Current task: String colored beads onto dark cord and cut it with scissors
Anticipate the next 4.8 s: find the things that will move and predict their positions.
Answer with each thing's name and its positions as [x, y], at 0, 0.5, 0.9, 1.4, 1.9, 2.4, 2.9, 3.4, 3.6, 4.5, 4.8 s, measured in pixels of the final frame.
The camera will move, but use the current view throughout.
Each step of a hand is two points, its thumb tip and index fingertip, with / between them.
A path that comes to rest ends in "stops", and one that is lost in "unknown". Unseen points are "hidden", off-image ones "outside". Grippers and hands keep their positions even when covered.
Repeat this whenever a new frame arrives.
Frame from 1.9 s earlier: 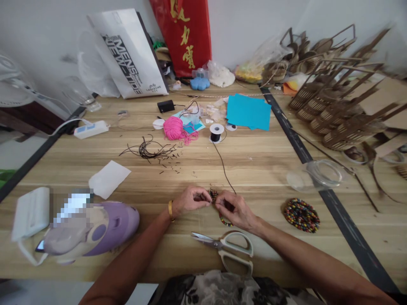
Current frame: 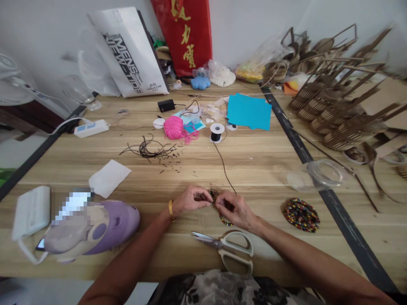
left hand: [212, 206]/[212, 204] [212, 206]/[212, 204] [212, 205]/[213, 204] [213, 206]/[214, 204] [215, 209]/[211, 206] [214, 206]/[210, 205] [216, 207]/[212, 207] [213, 203]/[210, 204] [209, 198]/[207, 199] stops
right hand: [216, 205]/[218, 208] [216, 205]/[217, 208] [217, 205]/[218, 208] [216, 205]/[217, 208] [214, 209]/[215, 206] [215, 214]/[220, 214] [215, 209]/[218, 209] [217, 205]/[216, 207] [218, 203]/[217, 206] stops

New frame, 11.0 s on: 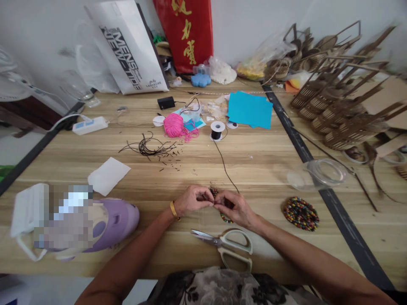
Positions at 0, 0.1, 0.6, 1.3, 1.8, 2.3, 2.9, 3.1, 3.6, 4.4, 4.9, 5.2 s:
left hand: [215, 206]/[213, 203] [215, 207]/[212, 204] [214, 200]/[211, 200] [214, 201]/[212, 202] [212, 200]/[211, 201] [209, 196]/[209, 198] [211, 199]/[212, 200] [210, 199]/[211, 199] [213, 202]/[212, 199] stops
right hand: [215, 206]/[216, 205] [214, 206]/[216, 205] [216, 210]/[219, 211] [216, 203]/[216, 205] [217, 202]/[217, 205] [219, 198]/[220, 202] [218, 199]/[218, 201] [218, 199]/[218, 202] [218, 200]/[218, 204] stops

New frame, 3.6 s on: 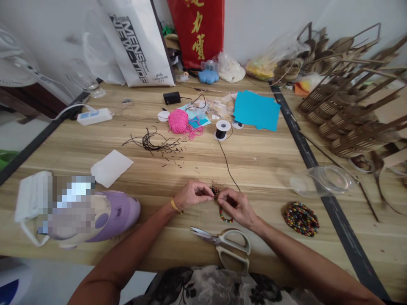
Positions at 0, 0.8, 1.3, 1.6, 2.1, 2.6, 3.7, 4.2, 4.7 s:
cord strung with colored beads: [225, 215] [224, 216] [224, 216] [224, 216] [224, 216] [224, 217] [223, 215] [225, 214] [231, 208]
right hand: [219, 200]/[220, 204] [218, 201]/[219, 205] [218, 201]/[219, 206] [218, 202]/[219, 206] [216, 203]/[217, 204] [217, 207]/[218, 207] [218, 206]/[218, 203] [221, 198]/[220, 201] [227, 194]/[227, 195]

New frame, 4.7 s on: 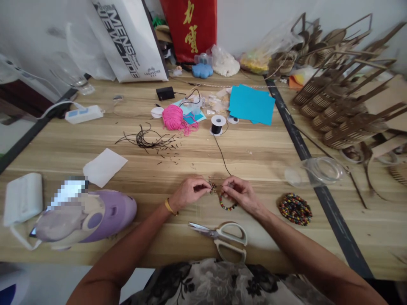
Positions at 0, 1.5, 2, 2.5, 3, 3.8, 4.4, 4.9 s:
cord strung with colored beads: [227, 202] [234, 196] [233, 198] [231, 200] stops
left hand: [210, 190]/[211, 191] [207, 185]/[207, 187] [206, 187]/[206, 184] [211, 192]/[212, 189] [207, 183]/[208, 182] [209, 178]/[210, 178] stops
right hand: [223, 188]/[223, 190] [238, 177]/[239, 179] [232, 179]/[231, 181] [227, 182]/[225, 183] [224, 180]/[223, 182] [220, 180]/[219, 181] [222, 179]/[221, 182] [218, 182]/[217, 184]

